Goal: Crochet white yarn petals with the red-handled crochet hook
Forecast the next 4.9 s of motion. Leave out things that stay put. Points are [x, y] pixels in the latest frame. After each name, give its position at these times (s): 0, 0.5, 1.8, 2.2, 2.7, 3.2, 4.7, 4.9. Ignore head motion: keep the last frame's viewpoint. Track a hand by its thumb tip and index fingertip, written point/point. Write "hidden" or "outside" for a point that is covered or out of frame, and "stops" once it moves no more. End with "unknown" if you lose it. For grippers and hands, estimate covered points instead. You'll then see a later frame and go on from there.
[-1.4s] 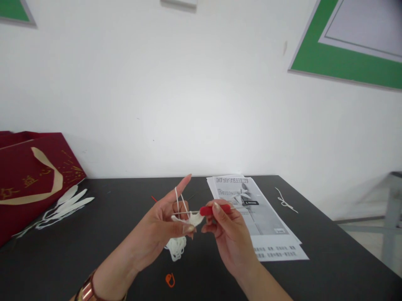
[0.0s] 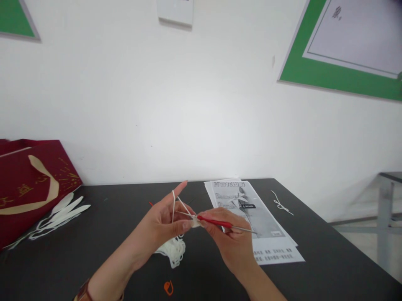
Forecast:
red-handled crochet hook: [214, 222] [212, 215] [214, 215] [215, 215] [211, 213] [218, 208] [213, 205] [213, 206]
white crocheted yarn petal: [195, 222] [192, 224] [192, 236] [193, 239] [186, 237] [195, 226] [194, 215] [193, 215]
left hand: [193, 217]/[186, 182] [193, 217]/[185, 182] [149, 194]/[156, 188] [186, 192]/[203, 200] [154, 168]/[178, 169] [176, 185]/[191, 204] [197, 212]/[185, 184] [197, 210]/[183, 184]
right hand: [202, 220]/[201, 217] [200, 218]/[205, 210] [204, 222]/[206, 214] [206, 222]/[206, 215] [200, 222]/[202, 213] [206, 215]/[209, 209] [213, 200]/[208, 200] [209, 203]/[208, 204]

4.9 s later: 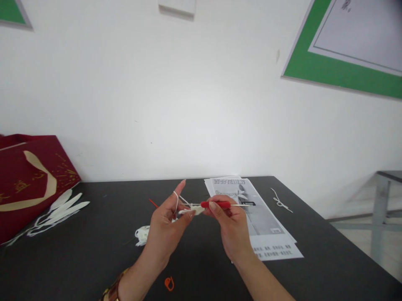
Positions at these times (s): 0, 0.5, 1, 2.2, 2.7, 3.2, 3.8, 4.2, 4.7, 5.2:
red-handled crochet hook: [215, 204] [214, 214] [215, 205] [230, 210] [234, 218] [208, 249] [201, 249] [207, 242] [210, 238] [205, 238]
white crocheted yarn petal: [194, 212] [189, 211] [195, 222] [198, 237] [196, 233] [191, 220] [189, 208] [186, 207] [185, 208] [183, 210]
left hand: [198, 208]/[184, 182] [194, 213]/[188, 186] [196, 219]/[188, 184] [201, 234]/[196, 196] [201, 232]/[192, 195] [189, 216]/[186, 192] [190, 207]/[178, 184] [184, 206]/[157, 179] [186, 206]/[167, 176] [186, 207]/[172, 175]
right hand: [210, 201]/[210, 202] [206, 215]/[205, 211] [217, 202]/[214, 204] [230, 207]/[226, 212] [224, 218]/[221, 223] [204, 244]/[194, 244] [201, 247]/[189, 231] [204, 241]/[194, 231] [206, 242]/[198, 237] [203, 245]/[195, 241]

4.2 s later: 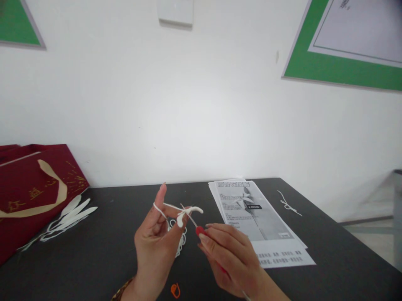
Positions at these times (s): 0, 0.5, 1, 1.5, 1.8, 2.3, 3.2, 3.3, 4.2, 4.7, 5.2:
red-handled crochet hook: [211, 248] [214, 244] [209, 244] [208, 244] [208, 241] [205, 243] [218, 242] [221, 241] [233, 213] [219, 211] [225, 217]
white crocheted yarn petal: [189, 212] [188, 213] [186, 215] [185, 215] [187, 213] [188, 213] [191, 211] [191, 213] [198, 235] [200, 223] [201, 222]
left hand: [187, 211]/[161, 185] [189, 211]/[171, 181] [190, 212]/[176, 180] [190, 214]/[176, 178] [189, 213]/[169, 174] [189, 212]/[169, 175] [190, 210]/[173, 176] [192, 209]/[175, 177] [200, 232]/[198, 196] [200, 222]/[192, 190] [203, 222]/[192, 190]
right hand: [208, 247]/[198, 237] [210, 248]/[202, 243] [207, 251]/[199, 247] [206, 251]/[199, 247] [209, 252]/[199, 243] [205, 254]/[194, 246] [214, 243]/[206, 235] [217, 240]/[209, 234] [231, 207]/[228, 216] [220, 203]/[214, 209] [210, 217]/[210, 215]

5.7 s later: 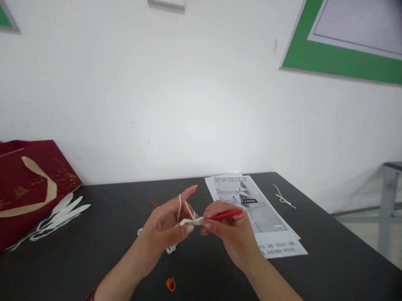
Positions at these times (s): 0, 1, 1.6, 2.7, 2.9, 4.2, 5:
red-handled crochet hook: [224, 215] [222, 214] [216, 234] [219, 209] [219, 209] [214, 219] [219, 210]
white crocheted yarn petal: [193, 222] [189, 226] [184, 235] [191, 224] [191, 225] [189, 233] [196, 217]
left hand: [195, 223]/[197, 192] [190, 220]/[195, 195] [199, 212]/[195, 200] [191, 220]/[189, 189] [188, 217]/[189, 189] [194, 217]/[197, 195] [191, 220]/[201, 198]
right hand: [203, 224]/[209, 219] [201, 226]/[206, 219] [197, 238]/[193, 238] [200, 221]/[205, 214] [202, 222]/[206, 214] [194, 229]/[200, 227] [198, 217]/[203, 213]

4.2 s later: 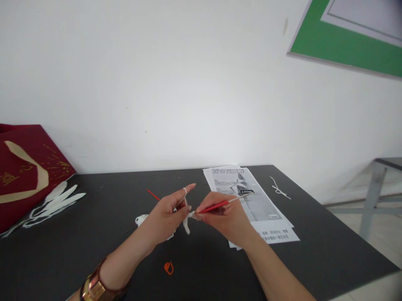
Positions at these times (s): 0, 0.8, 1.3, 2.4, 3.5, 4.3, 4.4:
red-handled crochet hook: [214, 207] [219, 198] [219, 198] [218, 195] stops
white crocheted yarn petal: [188, 220] [196, 205] [194, 205] [198, 202] [199, 201] [201, 206] [201, 207]
right hand: [194, 216]/[199, 214] [198, 205]/[202, 201] [199, 204]/[202, 200] [200, 202]/[204, 198] [199, 202]/[204, 197] [202, 199]/[203, 199] [204, 200]/[204, 200]

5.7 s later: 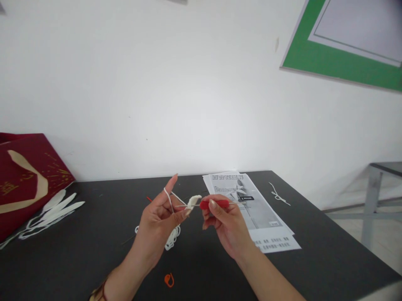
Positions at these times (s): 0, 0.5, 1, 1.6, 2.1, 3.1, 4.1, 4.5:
red-handled crochet hook: [214, 203] [206, 236] [214, 218] [222, 213] [226, 215] [222, 214] [218, 207] [219, 207]
white crocheted yarn petal: [193, 202] [192, 204] [190, 217] [187, 222] [186, 234] [189, 251] [194, 220] [194, 218]
left hand: [189, 206]/[174, 176] [189, 207]/[174, 178] [183, 218]/[187, 181] [178, 228]/[186, 183] [171, 240]/[191, 192] [176, 255]/[197, 211] [191, 225]/[184, 224] [190, 219]/[184, 223]
right hand: [210, 201]/[205, 200] [201, 233]/[191, 221] [206, 218]/[204, 213] [217, 214]/[215, 210] [221, 219]/[220, 216] [219, 212]/[217, 215] [213, 202]/[208, 209] [214, 202]/[209, 208]

